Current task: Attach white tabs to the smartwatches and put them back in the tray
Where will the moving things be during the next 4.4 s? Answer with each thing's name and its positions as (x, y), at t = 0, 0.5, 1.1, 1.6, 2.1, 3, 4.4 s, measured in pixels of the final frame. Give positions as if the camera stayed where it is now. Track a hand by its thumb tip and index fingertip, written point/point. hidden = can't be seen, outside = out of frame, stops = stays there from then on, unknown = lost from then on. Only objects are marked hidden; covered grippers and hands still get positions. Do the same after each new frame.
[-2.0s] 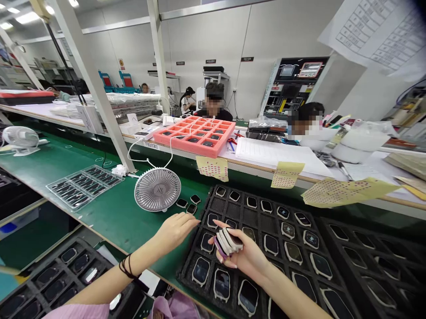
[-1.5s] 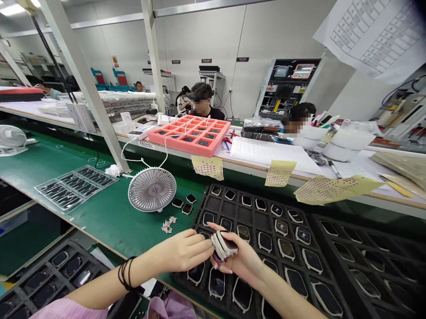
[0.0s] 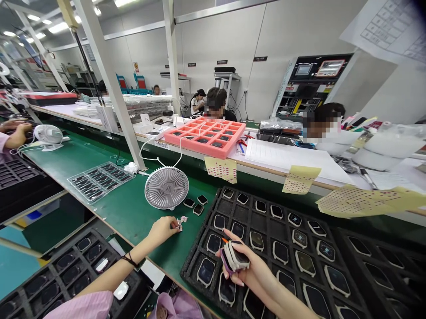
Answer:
stack of silver and purple smartwatches: (235, 257) (254, 233) (258, 238) (263, 238) (240, 242) (245, 238) (261, 240)
left hand: (179, 229)/(177, 229) (235, 223)/(234, 217) (248, 228)/(251, 226) (249, 253)/(253, 224) (219, 247)/(228, 232) (200, 217)/(199, 217) (248, 260)/(252, 232)
right hand: (233, 241)/(225, 228) (259, 227)/(261, 205) (261, 234)/(263, 208) (265, 236)/(270, 209) (241, 236)/(246, 212) (249, 231)/(250, 210) (264, 238)/(269, 213)

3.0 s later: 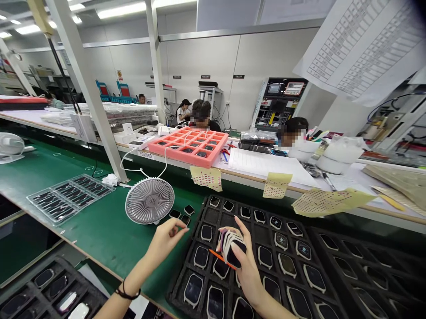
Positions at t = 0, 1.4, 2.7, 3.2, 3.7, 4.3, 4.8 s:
stack of silver and purple smartwatches: (232, 247) (246, 248) (261, 235) (262, 238) (273, 230) stops
left hand: (186, 229)/(185, 230) (235, 271)/(238, 241) (265, 245)/(273, 226) (265, 249)/(272, 231) (246, 209)/(248, 208) (243, 212)/(245, 206) (241, 210)/(245, 206)
right hand: (234, 240)/(235, 218) (248, 245)/(252, 220) (267, 232)/(259, 221) (261, 238)/(257, 229) (271, 227)/(265, 221) stops

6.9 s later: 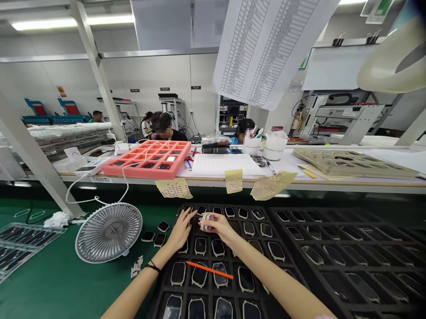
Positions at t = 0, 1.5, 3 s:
orange stick tool: (210, 270) (210, 270) (228, 220)
left hand: (190, 225)/(197, 211) (202, 234)/(209, 226) (204, 249)/(210, 237)
right hand: (202, 222)/(202, 215) (227, 224)/(222, 212) (234, 221)/(225, 212)

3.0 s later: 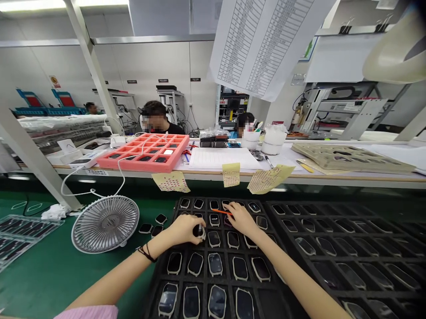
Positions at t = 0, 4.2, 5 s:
stack of silver smartwatches: (200, 231) (221, 227) (194, 240)
right hand: (230, 213)/(222, 205) (219, 223)/(216, 217) (194, 231)/(186, 229)

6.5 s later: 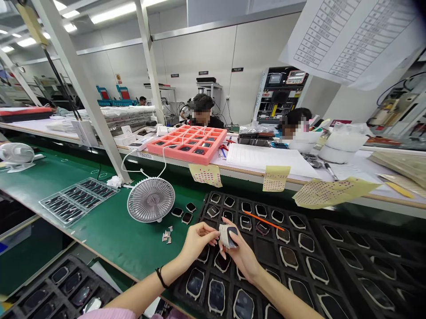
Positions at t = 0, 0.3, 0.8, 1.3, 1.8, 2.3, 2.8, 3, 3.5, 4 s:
stack of silver smartwatches: (228, 236) (231, 236) (228, 238) (229, 245) (228, 246) stops
left hand: (221, 232)/(215, 235) (221, 234)/(216, 231) (220, 237)/(212, 238) (218, 236)/(228, 236) (219, 241)/(226, 237) (171, 232)/(172, 229) (170, 228)/(173, 229) (170, 232)/(171, 230) (178, 231)/(178, 231) (213, 250)/(217, 254)
right hand: (230, 230)/(223, 218) (232, 230)/(223, 217) (230, 233)/(219, 220) (231, 234)/(217, 220) (230, 236)/(217, 224) (227, 236)/(215, 226) (227, 236)/(215, 227) (227, 236)/(215, 227) (226, 236)/(214, 229) (226, 237)/(212, 232)

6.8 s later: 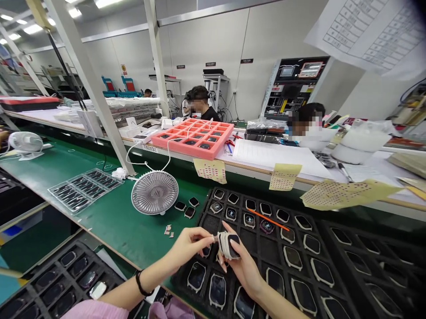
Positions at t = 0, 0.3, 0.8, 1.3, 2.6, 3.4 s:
stack of silver smartwatches: (229, 245) (233, 244) (233, 245) hidden (226, 258) (224, 263)
left hand: (213, 238)/(212, 244) (223, 238)/(219, 246) (226, 242)/(221, 250) (222, 246)/(214, 261) (214, 262)/(225, 270) (215, 262)/(224, 267)

